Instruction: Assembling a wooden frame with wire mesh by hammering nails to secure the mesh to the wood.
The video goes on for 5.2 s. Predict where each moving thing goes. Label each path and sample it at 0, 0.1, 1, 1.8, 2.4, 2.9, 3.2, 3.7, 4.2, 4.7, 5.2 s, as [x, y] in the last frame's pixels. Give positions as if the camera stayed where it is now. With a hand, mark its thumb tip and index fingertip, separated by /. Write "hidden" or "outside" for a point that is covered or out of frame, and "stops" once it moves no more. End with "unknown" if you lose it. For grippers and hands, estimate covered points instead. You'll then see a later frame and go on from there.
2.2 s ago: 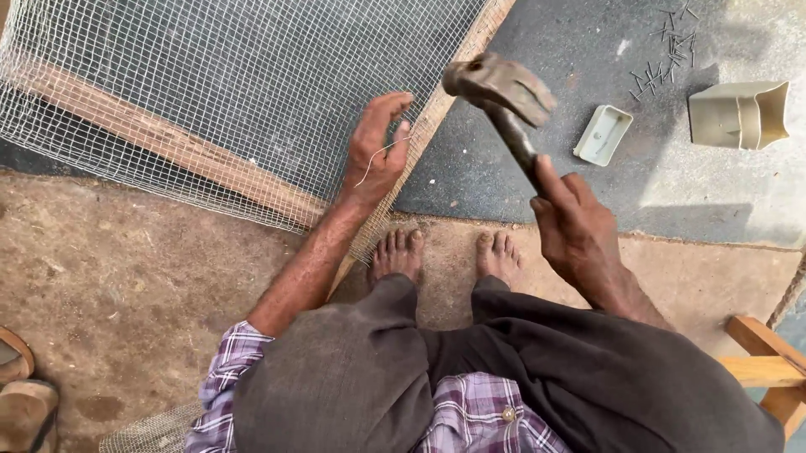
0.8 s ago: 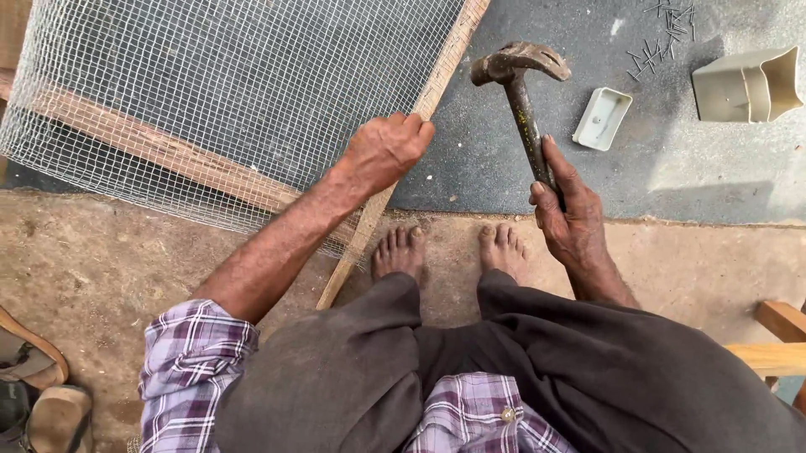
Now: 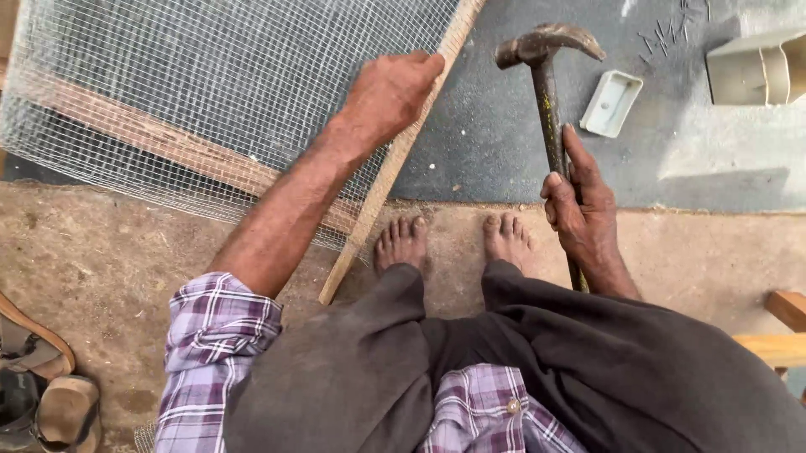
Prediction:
claw hammer: [549, 116] [549, 113] [439, 131] [447, 117] [506, 159] [524, 165] stops
wooden frame with wire mesh: [233, 101] [230, 98] [207, 96] [207, 96] [207, 96] [262, 36] [246, 37] [214, 36] [239, 33] [239, 41] [239, 41]
small steel nail: hidden hidden hidden hidden hidden hidden hidden hidden hidden [422, 88] [347, 113]
left hand: [428, 73]/[430, 73] [404, 74]/[394, 82] [392, 146]/[390, 148] [386, 161]/[394, 143] [387, 171]/[387, 151] [361, 195]/[315, 176] [320, 194]/[252, 210] [319, 134]/[251, 138] [329, 142]/[286, 107] [341, 151]/[318, 127] [348, 129]/[341, 120]
right hand: [552, 179]/[572, 131] [552, 179]/[571, 132] [490, 168]/[479, 123] [499, 158]/[485, 112] [516, 186]/[516, 162] [668, 24]/[679, 9] [658, 43]/[663, 41] [665, 32]/[680, 30] [698, 42]/[703, 18] [431, 87]/[430, 85] [346, 104]/[357, 104]

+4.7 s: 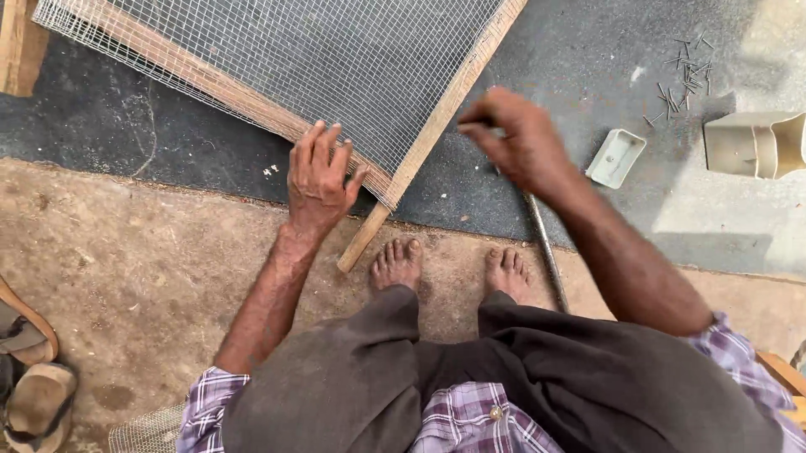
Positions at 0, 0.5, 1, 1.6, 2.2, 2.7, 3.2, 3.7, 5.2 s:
claw hammer: [538, 224] [538, 224] [538, 224] [538, 224] [548, 196] [526, 131] [515, 127] [491, 114] [567, 216]
small steel nail: [457, 127] [380, 139] [364, 127] [454, 100] [463, 94] [464, 97] hidden hidden hidden
left hand: [365, 171]/[348, 146] [378, 153]/[373, 144] [364, 138]/[366, 123] [455, 111]/[455, 100] [464, 101]/[461, 96] [468, 106]/[461, 99] [463, 146]/[432, 73] [455, 144]/[426, 77] [457, 150]/[441, 84]
right hand: [466, 127]/[466, 125] [381, 130]/[391, 131] [395, 174]/[395, 133] [470, 225]/[474, 184] [547, 230]/[558, 200] [532, 192]/[536, 141] [537, 182]/[539, 135] [515, 178]/[507, 133] [544, 218]/[546, 208]

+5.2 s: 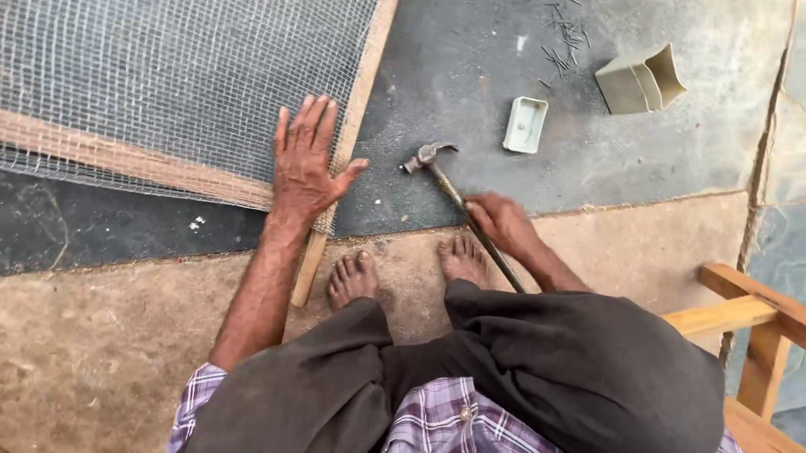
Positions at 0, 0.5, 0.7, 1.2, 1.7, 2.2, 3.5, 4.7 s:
claw hammer: [460, 205] [439, 207] [439, 207] [439, 207] [439, 207] [439, 207] [439, 207] [460, 193]
small steel nail: hidden hidden hidden hidden [500, 90] [348, 147] [331, 147] [363, 93]
left hand: [366, 164]/[331, 106] [342, 147]/[331, 116] [360, 164]/[338, 120] [365, 167]/[359, 131] [348, 155]/[347, 136] [349, 156]/[344, 140] [328, 158]/[328, 142] [362, 97]/[361, 96]
right hand: [472, 205]/[472, 195] [551, 86]/[561, 77] [555, 90]/[563, 75] [560, 86]/[566, 78] [506, 92]/[508, 85] [355, 140]/[358, 134] [382, 167]/[345, 139] [479, 230]/[484, 208]

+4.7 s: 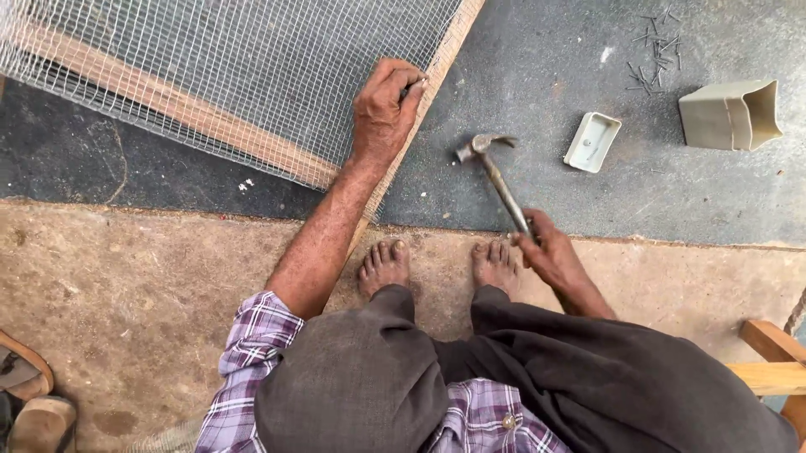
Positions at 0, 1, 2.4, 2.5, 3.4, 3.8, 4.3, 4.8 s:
claw hammer: [508, 199] [502, 124] [530, 132] [529, 132] [518, 134] [460, 133] [470, 111] [472, 133]
wooden frame with wire mesh: [239, 69] [239, 69] [232, 56] [231, 56] [229, 65] [251, 55] stops
left hand: [423, 85]/[422, 83] [417, 132]/[398, 102] [395, 77]/[389, 75] [389, 57]/[391, 54] [395, 110]/[391, 115] [395, 124]/[389, 127] [384, 121]/[379, 127] [391, 142]/[385, 143]
right hand: [517, 237]/[525, 215] [523, 181]/[534, 136] [533, 197]/[549, 151] [532, 198]/[548, 154] [531, 202]/[544, 159] [496, 186]/[483, 150] [506, 173]/[498, 131] [504, 186]/[501, 148]

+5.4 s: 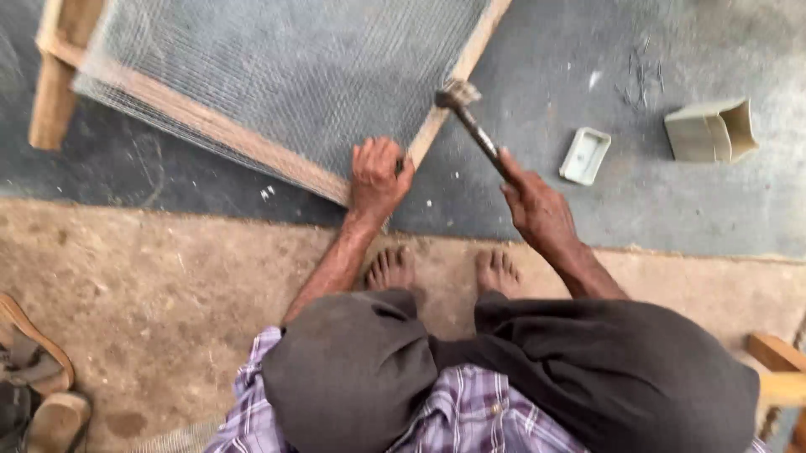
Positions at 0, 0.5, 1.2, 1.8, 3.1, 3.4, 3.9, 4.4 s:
claw hammer: [485, 142] [527, 226] [527, 226] [527, 226] [519, 199] [522, 204] [516, 151] [550, 153]
wooden frame with wire mesh: [277, 76] [277, 76] [272, 54] [285, 18] [310, 43] stops
small steel nail: hidden hidden hidden [481, 174] [464, 103] [465, 107] hidden hidden
left hand: [406, 161]/[397, 164] [418, 234]/[398, 182] [388, 239]/[388, 205] [460, 210]/[439, 163] [460, 116]/[462, 109] [462, 113]/[464, 106] [461, 116]/[463, 108] [437, 103]/[454, 93]
right hand: [496, 205]/[492, 168] [651, 193]/[654, 182] [665, 169]/[679, 163] [497, 179]/[491, 167] [531, 237]/[545, 212] [533, 241]/[535, 220] [540, 207]/[539, 163] [551, 202]/[556, 159]

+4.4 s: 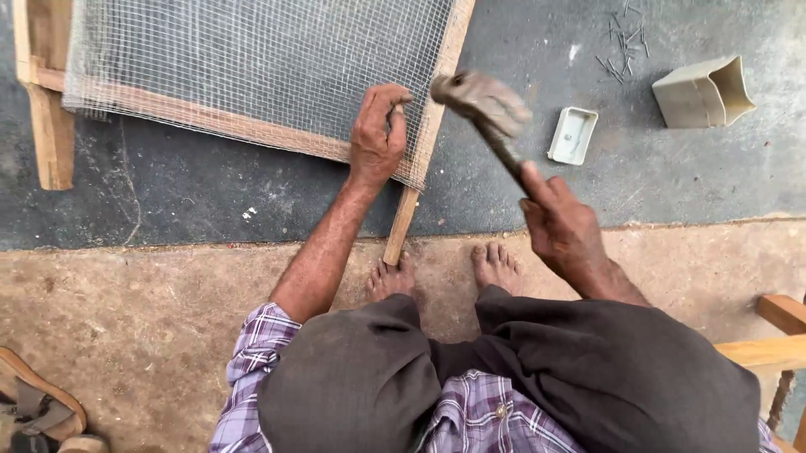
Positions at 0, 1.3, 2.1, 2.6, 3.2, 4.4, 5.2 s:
claw hammer: [506, 151] [491, 159] [511, 205] [511, 205] [511, 205] [486, 155] [455, 166]
small steel nail: hidden hidden hidden [639, 60] [412, 102] hidden hidden
left hand: [394, 107]/[408, 96] [386, 102]/[397, 94] [398, 100]/[404, 91] [397, 104]/[401, 99] [407, 106]/[409, 99] [417, 140]/[421, 126] [390, 114]/[403, 90]
right hand: [518, 197]/[517, 154] [511, 197]/[512, 158] [607, 82]/[610, 70] [653, 70]/[652, 63] [411, 105]/[418, 91] [513, 211]/[511, 167] [492, 194]/[490, 148]

